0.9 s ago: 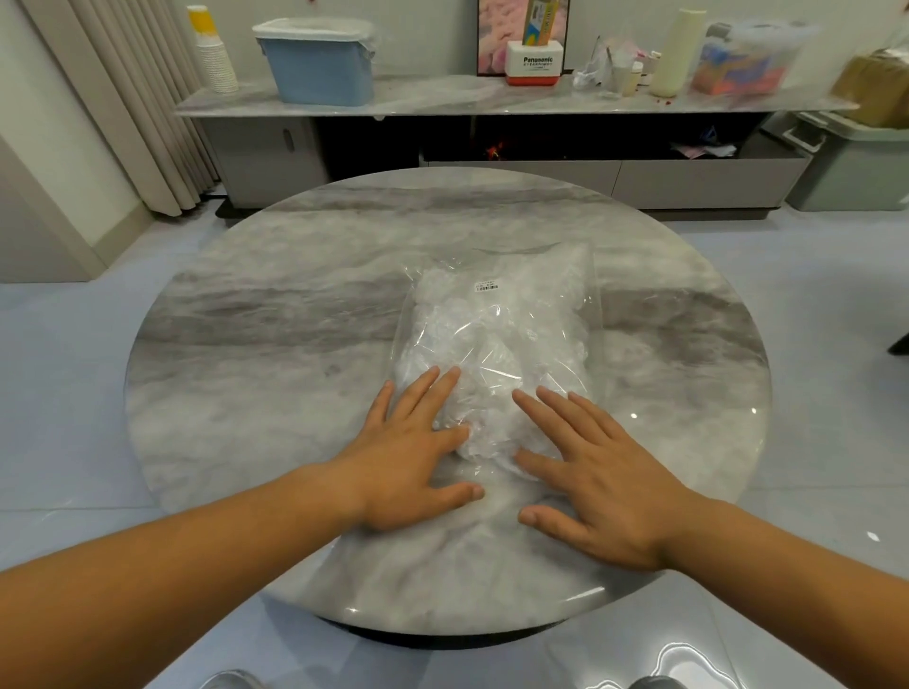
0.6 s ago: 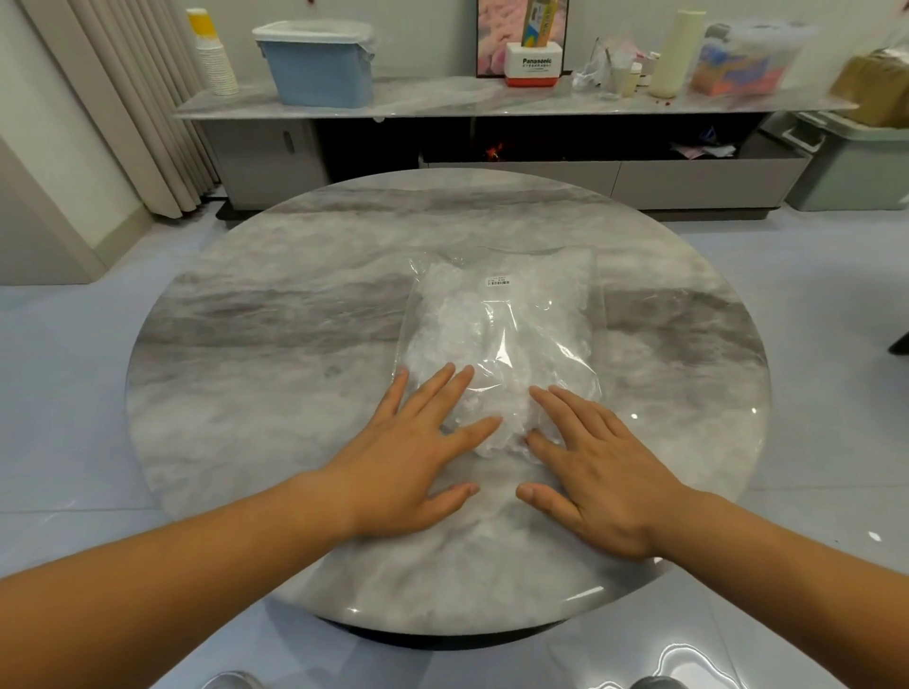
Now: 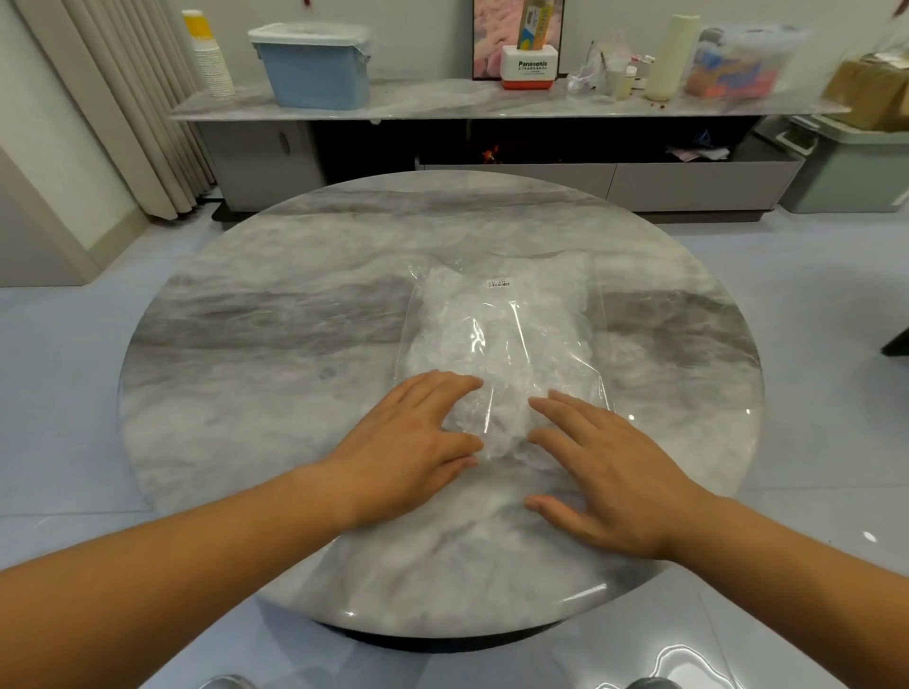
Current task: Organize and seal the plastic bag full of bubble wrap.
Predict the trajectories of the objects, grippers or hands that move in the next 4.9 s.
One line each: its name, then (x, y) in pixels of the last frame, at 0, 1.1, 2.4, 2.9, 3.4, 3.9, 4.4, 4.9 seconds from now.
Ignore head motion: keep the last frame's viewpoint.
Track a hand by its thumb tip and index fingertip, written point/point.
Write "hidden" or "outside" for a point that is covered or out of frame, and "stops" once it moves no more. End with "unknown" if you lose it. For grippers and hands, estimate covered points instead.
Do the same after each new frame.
clear plastic bag of bubble wrap: (500, 358) (505, 350) (487, 341) (485, 347) (483, 356) (479, 360) (479, 353) (472, 354)
left hand: (473, 454)/(473, 448) (475, 409)/(475, 420) (468, 408)/(468, 421) (457, 403)/(454, 420) (431, 428)/(419, 426) (388, 432)/(382, 439) (373, 405)/(362, 416) (378, 410)/(366, 422)
right hand: (526, 498)/(533, 446) (561, 453)/(567, 463) (556, 446)/(579, 427) (570, 428)/(573, 434) (577, 405)/(578, 430) (595, 406)/(591, 416) (584, 413)/(591, 424) (564, 431)/(594, 424)

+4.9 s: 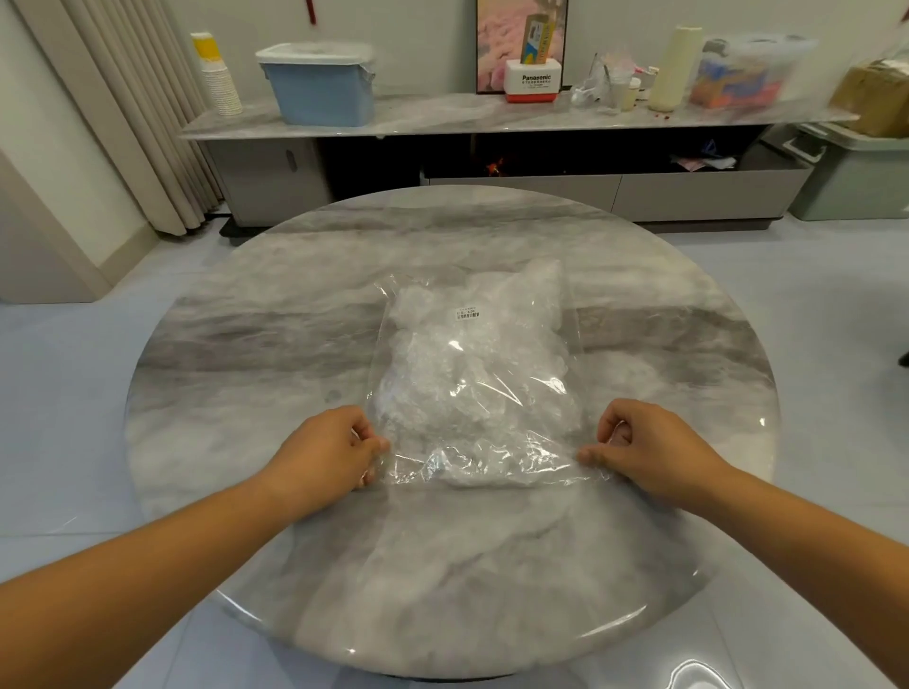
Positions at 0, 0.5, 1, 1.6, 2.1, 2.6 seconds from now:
left hand: (384, 436)/(372, 448) (388, 446)/(398, 424) (446, 514)/(444, 435) (436, 514)/(443, 441) (428, 529)/(435, 455) (412, 520)/(410, 444)
right hand: (573, 456)/(604, 449) (570, 456)/(596, 451) (584, 445)/(589, 459) (503, 510)/(481, 445) (569, 509)/(546, 440) (574, 505)/(540, 441)

